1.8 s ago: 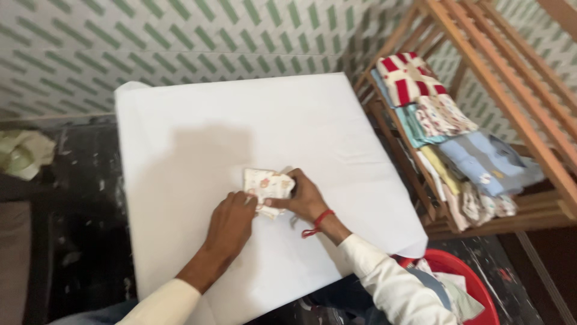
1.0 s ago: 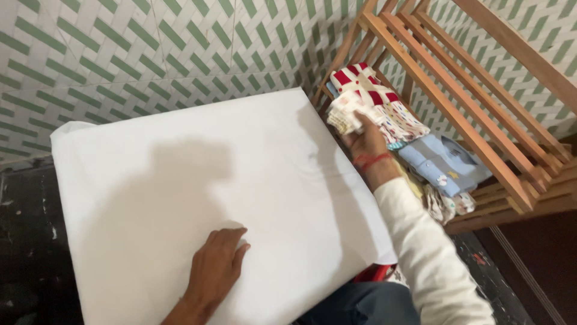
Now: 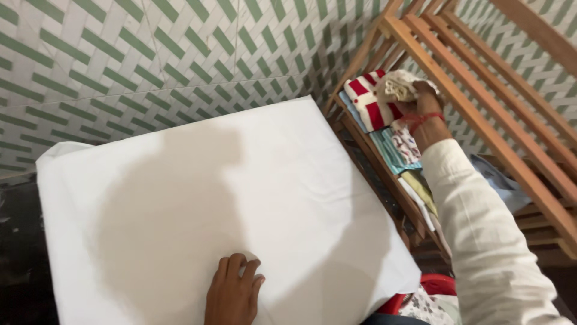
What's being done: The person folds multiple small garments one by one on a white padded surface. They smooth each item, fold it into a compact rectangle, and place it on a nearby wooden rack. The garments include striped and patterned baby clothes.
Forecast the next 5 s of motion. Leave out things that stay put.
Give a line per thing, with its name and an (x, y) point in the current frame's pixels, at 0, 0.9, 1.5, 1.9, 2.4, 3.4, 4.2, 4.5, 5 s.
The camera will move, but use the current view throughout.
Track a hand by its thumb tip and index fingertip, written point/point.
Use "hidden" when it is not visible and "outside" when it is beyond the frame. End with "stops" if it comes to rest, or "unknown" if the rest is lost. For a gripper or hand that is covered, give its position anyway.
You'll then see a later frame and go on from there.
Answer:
small cream printed baby garment: (401, 87) (428, 129) (439, 131) stops
white cloth with grey flowers: (424, 308) (424, 308) (424, 308) (424, 308) (424, 308) (424, 308) outside outside outside
left hand: (262, 279)/(259, 262) (263, 279)/(259, 259) (240, 302)/(238, 273) (214, 319)/(212, 281) (211, 311)/(217, 268) (206, 317)/(214, 263) (199, 290)/(201, 244) (205, 293)/(207, 247) (211, 305)/(209, 257)
right hand: (418, 80)/(413, 83) (442, 137)/(447, 138) (323, 311)/(321, 259) (321, 310)/(315, 258) (335, 318)/(321, 258) (371, 289)/(372, 270) outside outside outside

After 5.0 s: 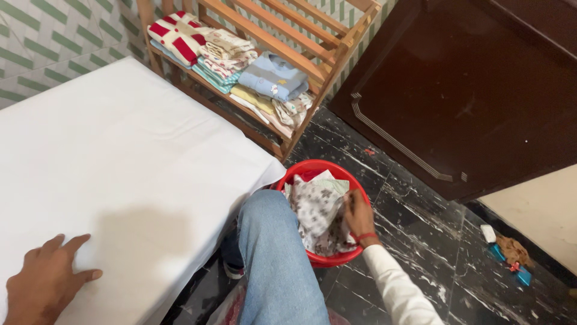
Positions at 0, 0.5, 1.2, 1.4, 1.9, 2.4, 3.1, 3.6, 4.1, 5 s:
white cloth with grey flowers: (320, 212) (314, 116) (39, 109) (104, 195) (89, 220) (71, 225) (84, 226) (82, 225) (73, 230) (41, 234)
left hand: (99, 275)/(78, 240) (103, 268)/(91, 230) (30, 239)/(78, 226) (18, 246)/(15, 234) outside outside outside outside outside outside
right hand: (345, 197)/(349, 195) (358, 13)/(361, 29) outside (203, 117)/(196, 119) (190, 144)/(190, 126) (177, 129)/(174, 117) (219, 143)/(225, 126) (228, 143)/(232, 128) (213, 146)/(218, 118) (74, 225)/(46, 204)

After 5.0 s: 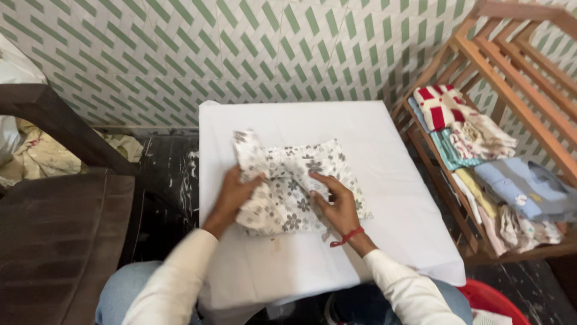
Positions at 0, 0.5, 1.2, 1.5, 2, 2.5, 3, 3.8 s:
left hand: (262, 177)/(261, 167) (272, 181)/(267, 171) (278, 188)/(264, 168) (285, 198)/(282, 188) (278, 186)/(284, 182) (277, 187)/(282, 183) (278, 186)/(280, 180) (301, 210)/(306, 193)
right hand: (311, 195)/(309, 171) (337, 174)/(353, 157) (343, 180)/(344, 177) (302, 198)/(302, 192) (292, 211)/(291, 202) (289, 213)/(288, 205) (287, 214)/(288, 201) (297, 207)/(300, 199)

